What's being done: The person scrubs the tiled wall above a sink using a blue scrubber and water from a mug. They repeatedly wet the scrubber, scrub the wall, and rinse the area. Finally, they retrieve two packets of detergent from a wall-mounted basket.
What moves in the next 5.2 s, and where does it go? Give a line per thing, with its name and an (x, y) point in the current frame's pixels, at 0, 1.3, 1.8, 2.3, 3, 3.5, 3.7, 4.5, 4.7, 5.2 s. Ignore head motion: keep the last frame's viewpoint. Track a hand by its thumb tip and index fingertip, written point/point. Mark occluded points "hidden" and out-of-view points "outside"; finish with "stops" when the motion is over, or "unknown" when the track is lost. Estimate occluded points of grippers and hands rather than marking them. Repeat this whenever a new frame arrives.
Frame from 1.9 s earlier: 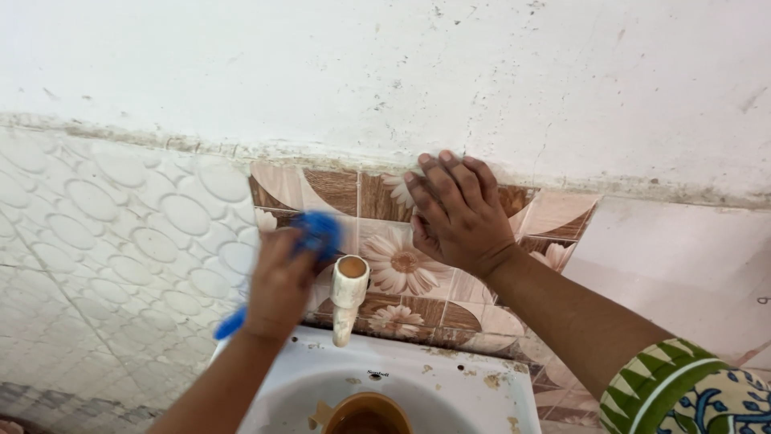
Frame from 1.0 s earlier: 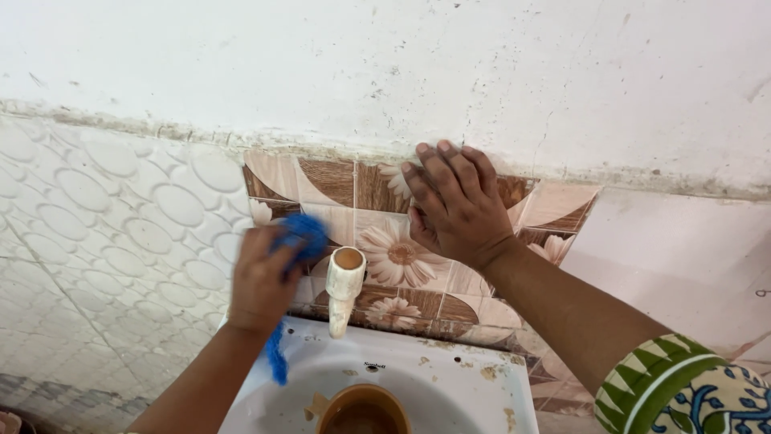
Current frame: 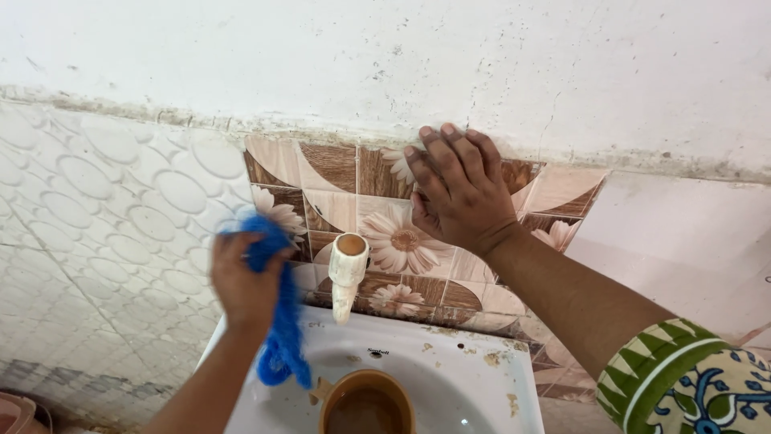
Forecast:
blue mesh scrubber: (275, 277) (306, 303) (310, 298) (287, 272) (255, 228) (250, 200) (241, 259) (232, 361) (235, 385) (272, 392)
left hand: (286, 249)/(260, 239) (310, 274)/(280, 271) (311, 268)/(283, 266) (279, 242)/(251, 241) (265, 215)/(242, 206) (254, 197)/(236, 186) (234, 218)/(210, 213) (200, 320)/(186, 306) (191, 350)/(180, 335) (225, 335)/(236, 322)
right hand: (419, 189)/(413, 145) (422, 190)/(414, 145) (421, 188)/(414, 144) (420, 189)/(412, 145) (420, 190)/(412, 147) (418, 191)/(411, 147) (419, 192)/(412, 148) (327, 358)/(328, 366) (343, 372)/(342, 378) (307, 313)/(295, 318)

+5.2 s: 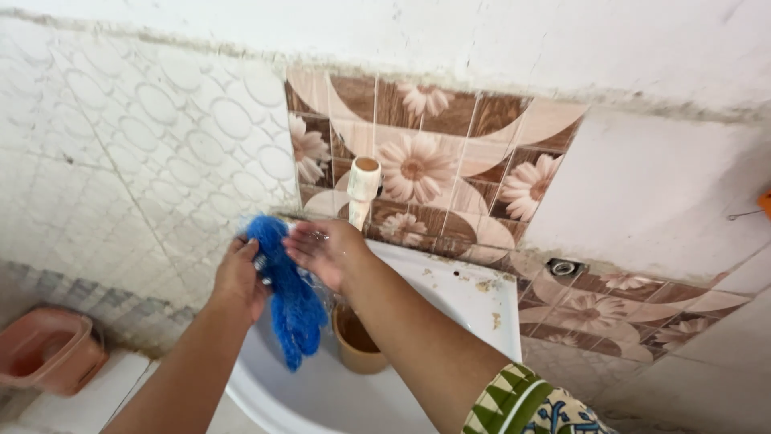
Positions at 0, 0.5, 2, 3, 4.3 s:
blue mesh scrubber: (287, 287) (291, 248) (271, 161) (287, 135) (310, 141)
left hand: (252, 235)/(260, 230) (266, 186)/(276, 185) (215, 123)/(240, 147) (208, 125)/(241, 154) (311, 151)/(308, 125)
right hand: (318, 232)/(308, 234) (335, 260)/(332, 262) (292, 169)/(301, 152) (274, 116)/(309, 118) (386, 154)/(365, 119)

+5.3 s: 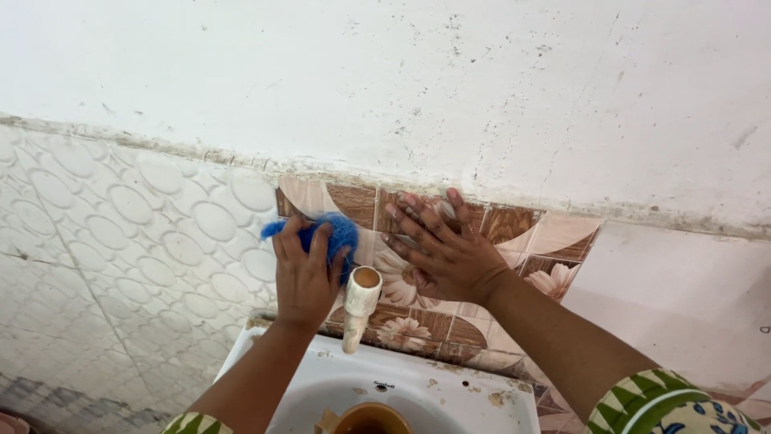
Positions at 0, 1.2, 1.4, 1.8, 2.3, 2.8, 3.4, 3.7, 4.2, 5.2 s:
blue mesh scrubber: (325, 239) (252, 280) (303, 275) (266, 284) (256, 285) (253, 246) (288, 221) (248, 215) (237, 266) (252, 191)
left hand: (328, 241)/(310, 223) (246, 254)/(221, 258) (308, 263)/(281, 259) (262, 260)/(240, 262) (255, 261)/(235, 263) (254, 221)/(236, 226) (284, 202)/(265, 201) (243, 189)/(225, 191) (215, 239)/(198, 246) (202, 190)/(198, 209)

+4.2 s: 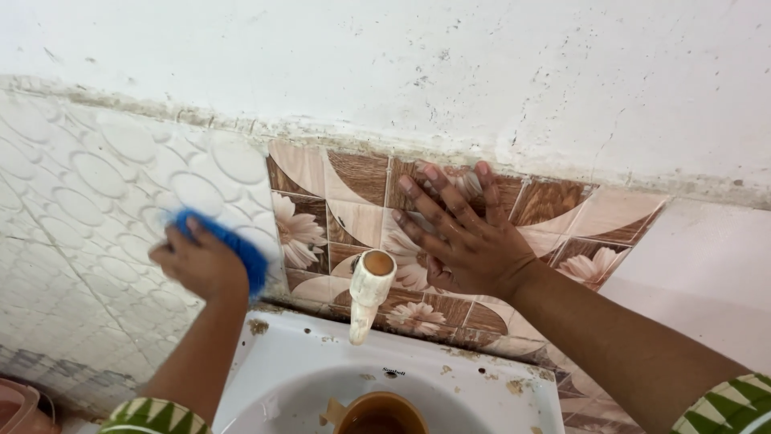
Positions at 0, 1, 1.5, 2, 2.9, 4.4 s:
blue mesh scrubber: (227, 247) (237, 162) (234, 153) (234, 187) (222, 173) (244, 217)
left hand: (198, 218)/(180, 225) (175, 162)/(175, 184) (166, 139)/(163, 161) (169, 170)/(164, 184) (189, 134)/(170, 153) (198, 192)/(188, 211)
right hand: (421, 250)/(397, 209) (420, 250)/(395, 208) (421, 252)/(394, 211) (423, 252)/(396, 210) (354, 199)/(314, 148) (352, 200)/(316, 145)

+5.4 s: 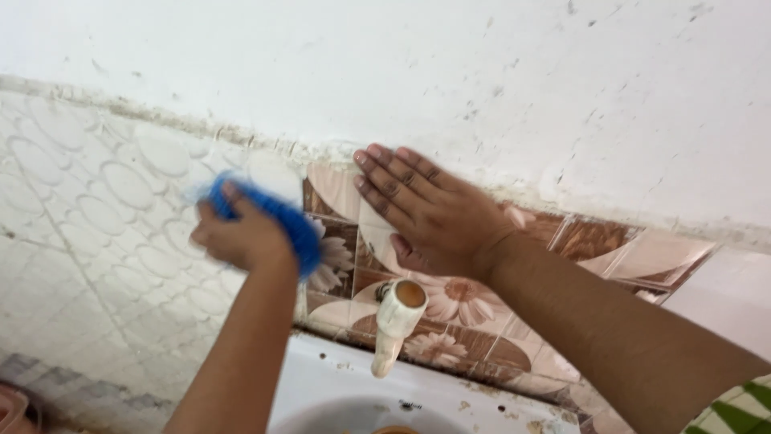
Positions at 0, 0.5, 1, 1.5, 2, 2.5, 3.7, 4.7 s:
blue mesh scrubber: (272, 219) (272, 195) (267, 202) (238, 190) (209, 190) (211, 191) (305, 219) (303, 234)
left hand: (225, 189)/(217, 205) (226, 161)/(216, 179) (220, 161)/(207, 179) (215, 145)/(198, 161) (221, 157)/(203, 163) (219, 155)/(202, 160) (324, 213)/(305, 213) (321, 229)/(299, 226)

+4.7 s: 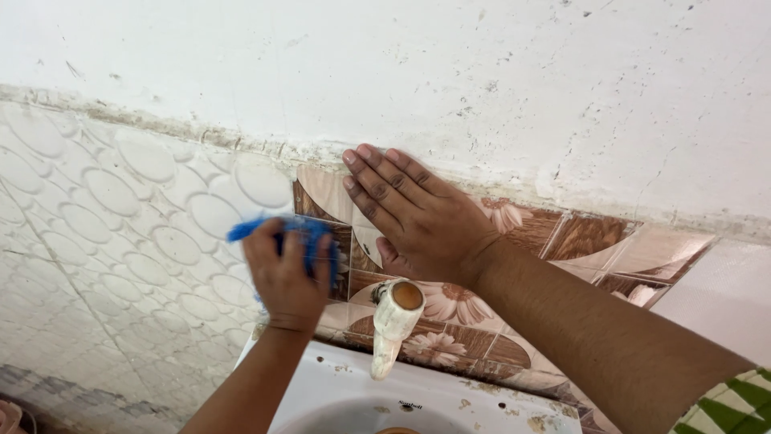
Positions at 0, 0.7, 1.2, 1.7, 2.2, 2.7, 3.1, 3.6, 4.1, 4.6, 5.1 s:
blue mesh scrubber: (296, 244) (236, 260) (268, 277) (264, 273) (243, 216) (234, 207) (203, 246) (218, 278) (224, 254) (245, 212) (217, 209)
left hand: (314, 238)/(292, 235) (232, 229)/(218, 242) (290, 262)/(269, 263) (233, 236)/(223, 249) (212, 176)/(196, 188) (187, 168)/(174, 180) (154, 212)/(144, 226) (162, 243)/(160, 257) (172, 223)/(169, 239) (198, 170)/(190, 190) (170, 172)/(163, 188)

